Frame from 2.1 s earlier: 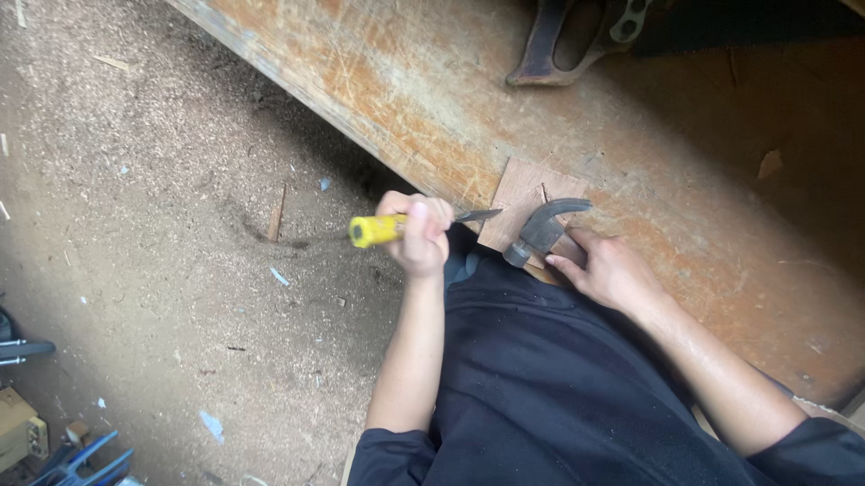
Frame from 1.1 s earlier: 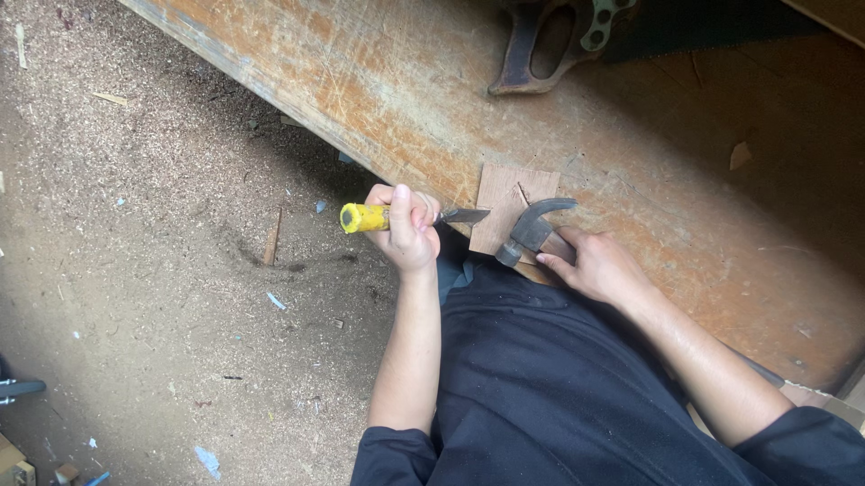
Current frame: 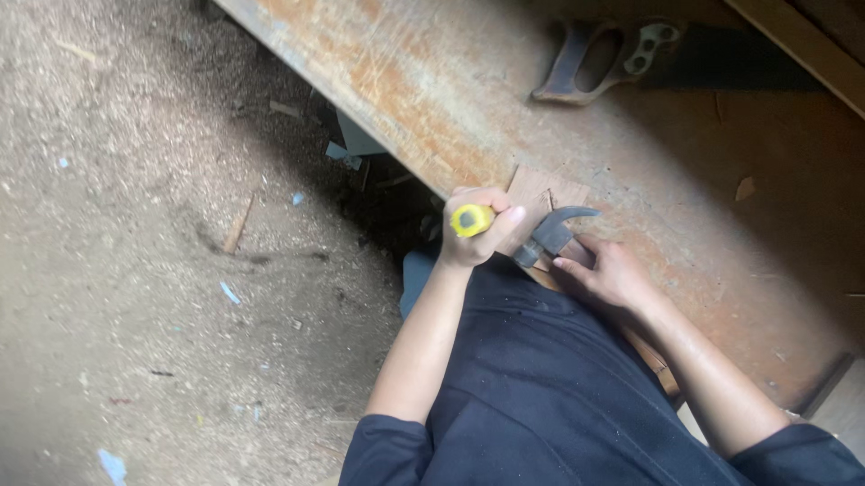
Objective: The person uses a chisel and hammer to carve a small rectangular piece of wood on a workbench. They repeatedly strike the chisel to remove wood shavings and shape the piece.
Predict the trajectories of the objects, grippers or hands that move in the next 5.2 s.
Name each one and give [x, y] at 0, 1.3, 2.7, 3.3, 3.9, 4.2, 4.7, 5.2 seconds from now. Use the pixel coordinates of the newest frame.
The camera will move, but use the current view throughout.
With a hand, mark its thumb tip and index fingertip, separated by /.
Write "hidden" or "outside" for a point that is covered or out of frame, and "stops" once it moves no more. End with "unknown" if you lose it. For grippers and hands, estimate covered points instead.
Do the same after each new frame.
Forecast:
yellow-handled chisel: [477, 221] [522, 199] [525, 185] [534, 185] [540, 184] [551, 181] [552, 179] [560, 176]
claw hammer: [565, 243] [617, 217] [774, 151] [720, 201] [627, 204] [793, 192] [647, 214] [810, 237]
left hand: [518, 207]/[508, 219] [549, 202]/[541, 205] [554, 191]/[547, 193] [558, 188]/[553, 189] [565, 188]/[567, 179] [572, 190]/[575, 169] [573, 188]/[580, 175] [580, 185]/[584, 168]
right hand: [556, 260]/[571, 241] [589, 234]/[586, 206] [703, 211]/[701, 196] [654, 250]/[659, 214] [608, 253]/[608, 216] [664, 245]/[685, 222] [635, 255]/[631, 221] [636, 263]/[648, 233]

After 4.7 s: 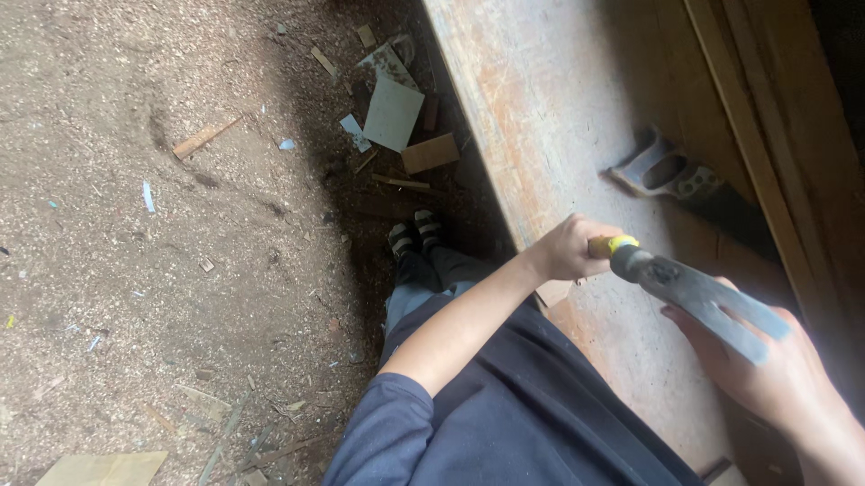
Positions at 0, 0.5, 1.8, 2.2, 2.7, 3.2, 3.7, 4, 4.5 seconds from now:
claw hammer: [696, 300] [825, 348] [724, 293] [788, 315] [735, 299] [815, 385] [737, 283] [801, 307] [728, 284]
left hand: [619, 261]/[629, 254] [621, 262]/[629, 251] [618, 268]/[612, 264] [619, 261]/[606, 264] [618, 270]/[611, 263] stops
right hand: [673, 327]/[678, 300] [681, 331]/[690, 314] [678, 317]/[690, 296] [704, 325]/[710, 315] [694, 322]/[702, 308] [694, 337]/[705, 326] [691, 312]/[695, 319] [702, 329]/[709, 322] [689, 317]/[703, 295]

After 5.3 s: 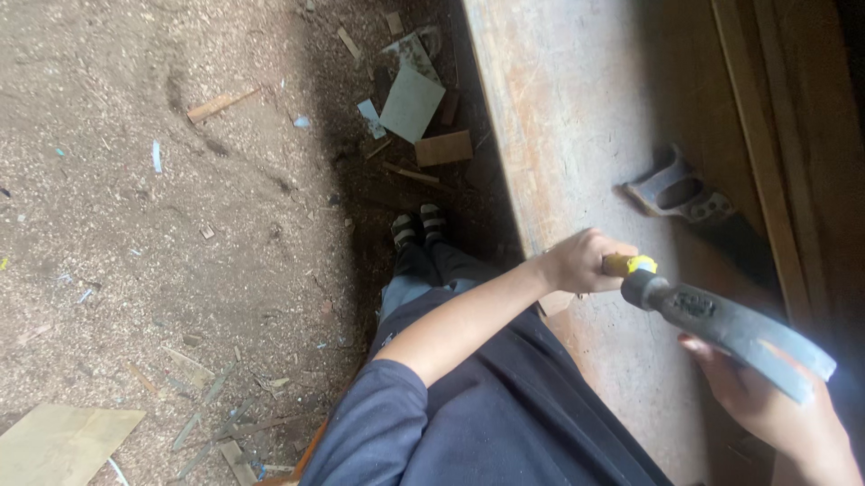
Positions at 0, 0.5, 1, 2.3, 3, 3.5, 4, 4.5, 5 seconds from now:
yellow-handled chisel: [620, 265] [621, 273] [613, 274] [619, 275] [616, 277] [604, 265] [601, 261] [559, 199] [493, 203]
claw hammer: [716, 324] [804, 409] [725, 314] [790, 397] [839, 375] [714, 310] [659, 304] [597, 315] [592, 317]
small rectangular wood piece: [556, 298] [556, 298] [556, 298] [556, 298] [556, 298] [556, 298] [556, 298] [564, 279] [565, 280]
left hand: [632, 278]/[626, 282] [633, 289]/[639, 276] [631, 290]/[625, 283] [631, 288]/[630, 282] [627, 287]/[620, 283] [622, 288]/[625, 275] [626, 276]/[614, 276] [585, 193]/[569, 205] [490, 158]/[484, 174]
right hand: [683, 348]/[692, 328] [695, 348]/[705, 334] [691, 334]/[701, 334] [702, 371]/[716, 354] [693, 347]/[710, 333] [684, 337]/[697, 320] [636, 303]/[638, 310] [586, 316]/[588, 335] [583, 315]/[586, 334]

